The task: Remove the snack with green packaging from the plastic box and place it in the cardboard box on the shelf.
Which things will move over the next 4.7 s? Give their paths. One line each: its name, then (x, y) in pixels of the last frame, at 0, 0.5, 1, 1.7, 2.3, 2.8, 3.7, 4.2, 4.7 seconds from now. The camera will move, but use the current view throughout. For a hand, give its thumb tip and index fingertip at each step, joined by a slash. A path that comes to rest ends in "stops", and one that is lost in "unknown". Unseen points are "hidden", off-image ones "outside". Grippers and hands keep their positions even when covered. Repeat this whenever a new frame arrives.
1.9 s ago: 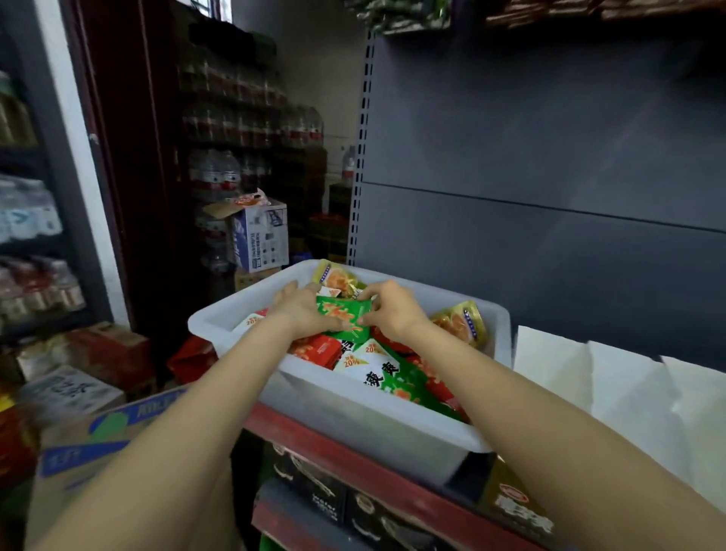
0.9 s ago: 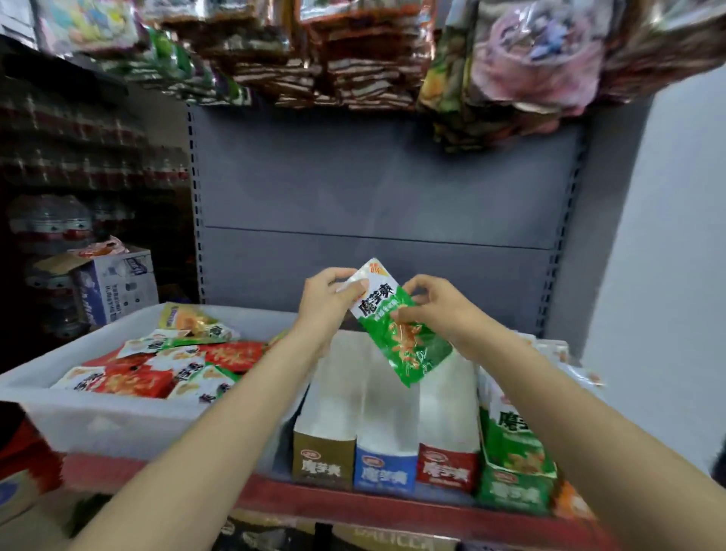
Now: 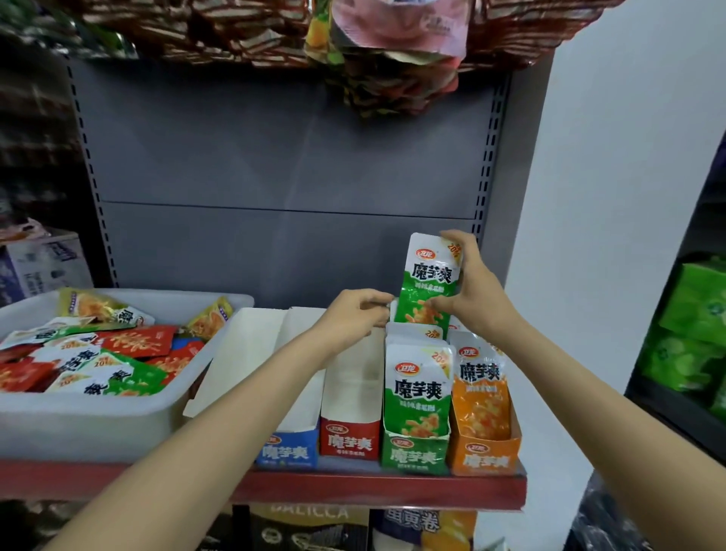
green snack packet: (429, 284) (407, 316) hidden hidden hidden hidden hidden hidden hidden
green snack packet: (62, 332) (62, 332) (62, 332) (62, 332) (76, 333) (98, 310) (423, 256) (418, 291) (416, 300)
left hand: (390, 308)/(398, 298) (386, 311)/(396, 298) (274, 305)/(285, 301) (77, 343)/(66, 321) (79, 339)/(72, 323) (100, 299)/(97, 297) (370, 288)/(376, 276) (388, 309)/(397, 302) (387, 309)/(395, 301)
right hand: (425, 303)/(437, 239) (418, 309)/(414, 308) (300, 284)/(292, 286) (93, 361)/(110, 297) (113, 326)/(117, 335) (119, 306)/(121, 314) (437, 256)/(463, 195) (427, 302)/(435, 244) (431, 290)/(434, 264)

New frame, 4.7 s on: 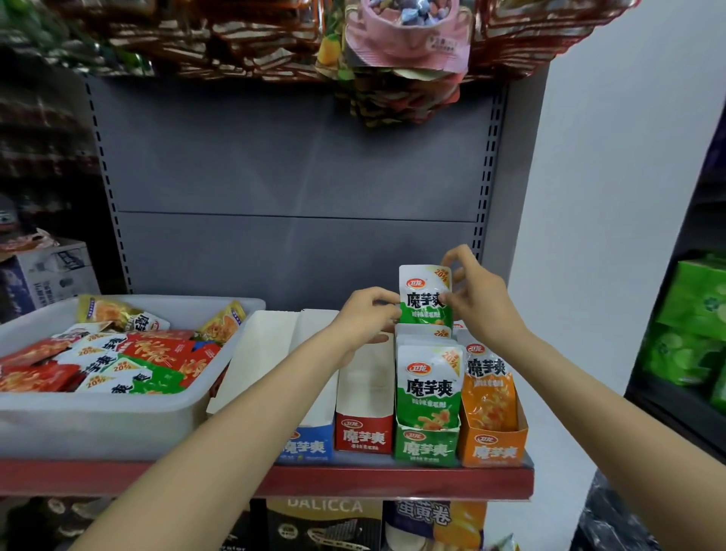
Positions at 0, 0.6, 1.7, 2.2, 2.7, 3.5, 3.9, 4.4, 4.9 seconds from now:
green snack packet: (424, 299) (424, 314) hidden hidden hidden hidden hidden hidden hidden
green snack packet: (136, 377) (136, 377) (136, 377) (159, 346) (228, 282) (435, 292) (428, 288) (419, 309) hidden
left hand: (396, 308)/(404, 301) (399, 311)/(404, 302) (103, 382)/(101, 340) (110, 345)/(99, 323) (204, 275)/(206, 275) (404, 308)/(403, 292) (395, 303)/(401, 293) (392, 305)/(396, 288) (192, 326)/(215, 313)
right hand: (438, 290)/(440, 265) (434, 288)/(428, 284) (130, 397)/(127, 347) (158, 342)/(157, 318) (233, 264)/(231, 257) (439, 288)/(449, 253) (433, 286)/(441, 247) (425, 294)/(422, 287) (231, 321)/(234, 313)

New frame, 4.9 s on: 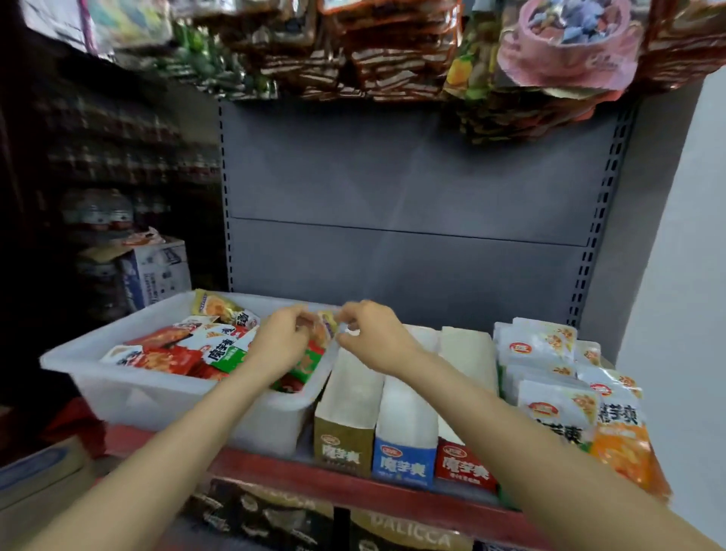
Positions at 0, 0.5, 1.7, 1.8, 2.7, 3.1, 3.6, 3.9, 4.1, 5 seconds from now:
green snack packet: (304, 364) (252, 349) (501, 289) (534, 289) (555, 342) hidden hidden hidden hidden hidden
green snack packet: (229, 352) (229, 352) (229, 352) (229, 352) (229, 352) (229, 352) (229, 352) (229, 367) (240, 361) (462, 295)
left hand: (299, 329)/(317, 318) (236, 342)/(236, 329) (470, 294)/(474, 285) (496, 292)/(501, 282) (517, 333)/(527, 316) (477, 311)/(480, 305) (248, 340)/(240, 322) (223, 368)/(208, 353) (226, 362)/(215, 337) (434, 284)/(426, 237)
right hand: (337, 329)/(337, 321) (263, 364)/(275, 342) (502, 277)/(511, 260) (534, 278)/(540, 261) (556, 330)/(541, 311) (499, 310)/(485, 303) (271, 354)/(281, 322) (234, 387)/(249, 349) (246, 379)/(261, 345) (456, 298)/(487, 227)

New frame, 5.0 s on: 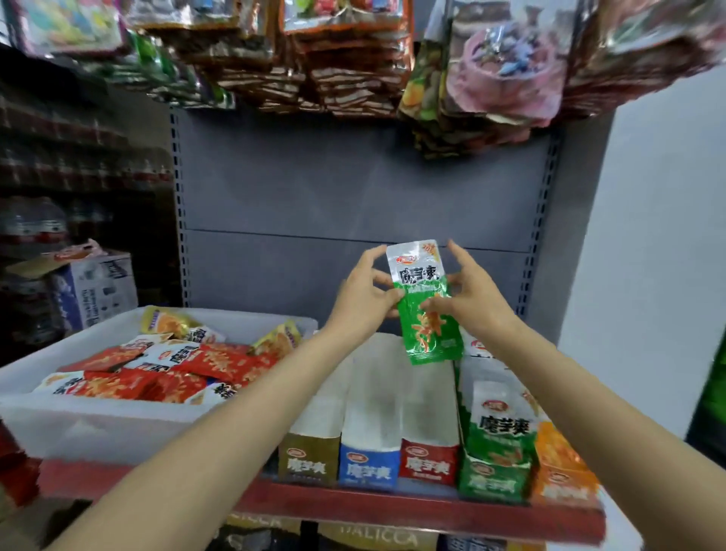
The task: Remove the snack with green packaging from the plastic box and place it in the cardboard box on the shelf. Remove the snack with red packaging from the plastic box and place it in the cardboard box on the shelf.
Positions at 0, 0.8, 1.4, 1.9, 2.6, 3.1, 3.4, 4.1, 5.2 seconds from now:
green snack packet: (424, 302) (504, 324) (502, 343) hidden hidden hidden hidden hidden hidden
red snack packet: (204, 360) (204, 360) (204, 360) (204, 360) (204, 360) (193, 369) (222, 335) (371, 312) (425, 351)
left hand: (398, 292)/(389, 248) (476, 333)/(489, 284) (475, 333)/(481, 315) (451, 327)/(454, 316) (185, 341)/(180, 336) (183, 359)/(166, 342) (201, 315)/(193, 309) (361, 288)/(354, 260) (393, 327)/(409, 336)
right hand: (419, 305)/(445, 237) (505, 321)/(505, 284) (505, 326)/(496, 301) (476, 327)/(463, 312) (216, 358)/(221, 342) (195, 377)/(215, 347) (216, 330)/(219, 321) (368, 300)/(374, 261) (444, 322)/(437, 325)

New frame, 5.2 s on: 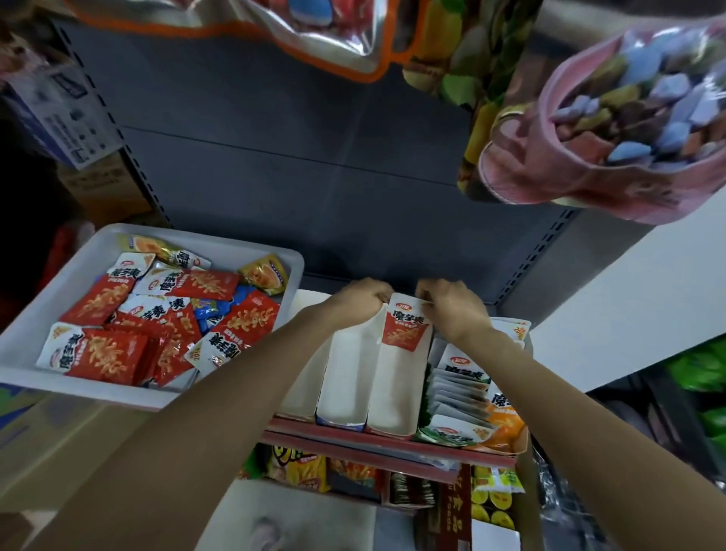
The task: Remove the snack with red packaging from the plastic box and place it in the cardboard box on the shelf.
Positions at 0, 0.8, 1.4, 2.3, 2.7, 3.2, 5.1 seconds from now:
red snack packet: (235, 332) (235, 332) (230, 346) (306, 309) (409, 304) (419, 305) (388, 331)
left hand: (376, 298)/(392, 303) (215, 321)/(222, 314) (168, 346)/(167, 307) (291, 295)/(287, 287) (376, 294)/(378, 276) (363, 315)/(369, 285) (86, 336)/(95, 319)
right hand: (431, 300)/(422, 301) (251, 326)/(244, 308) (233, 339)/(208, 308) (312, 293)/(317, 246) (433, 281)/(436, 268) (444, 278)/(448, 269) (132, 354)/(136, 336)

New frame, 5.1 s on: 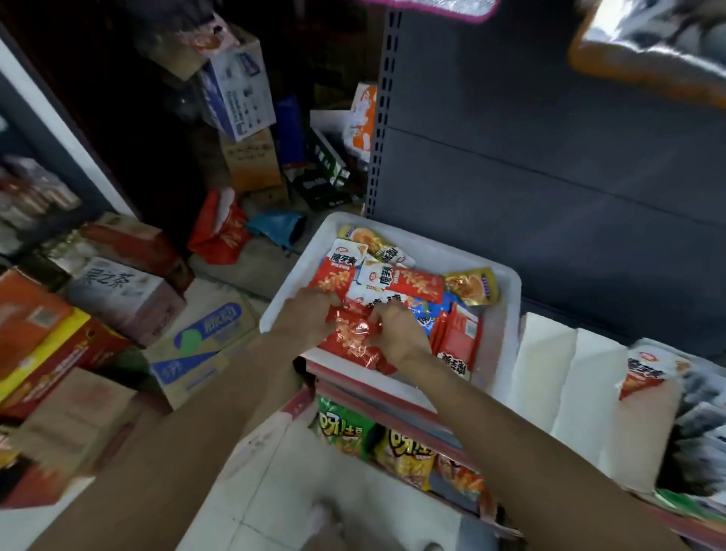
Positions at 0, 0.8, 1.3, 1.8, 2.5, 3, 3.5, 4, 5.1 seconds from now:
red snack packet: (344, 327) (492, 306) (695, 355) (661, 377) (653, 377) (653, 377) (653, 377) (653, 377) hidden
red snack packet: hidden (310, 326) (310, 326) (310, 326) (310, 326) (310, 326) (341, 329) (393, 293) (659, 363)
left hand: (335, 317)/(335, 301) (474, 286)/(473, 264) (621, 340)/(627, 311) (618, 357)/(627, 330) (598, 337)/(603, 315) (381, 307)/(368, 288) (331, 310)/(323, 292) (349, 297)/(342, 280) (593, 345)/(596, 314)
right hand: (367, 341)/(369, 325) (520, 339)/(530, 315) outside (702, 361)/(691, 358) (639, 346)/(633, 342) (428, 328)/(427, 293) (360, 339)/(360, 304) (409, 319)/(423, 312) outside

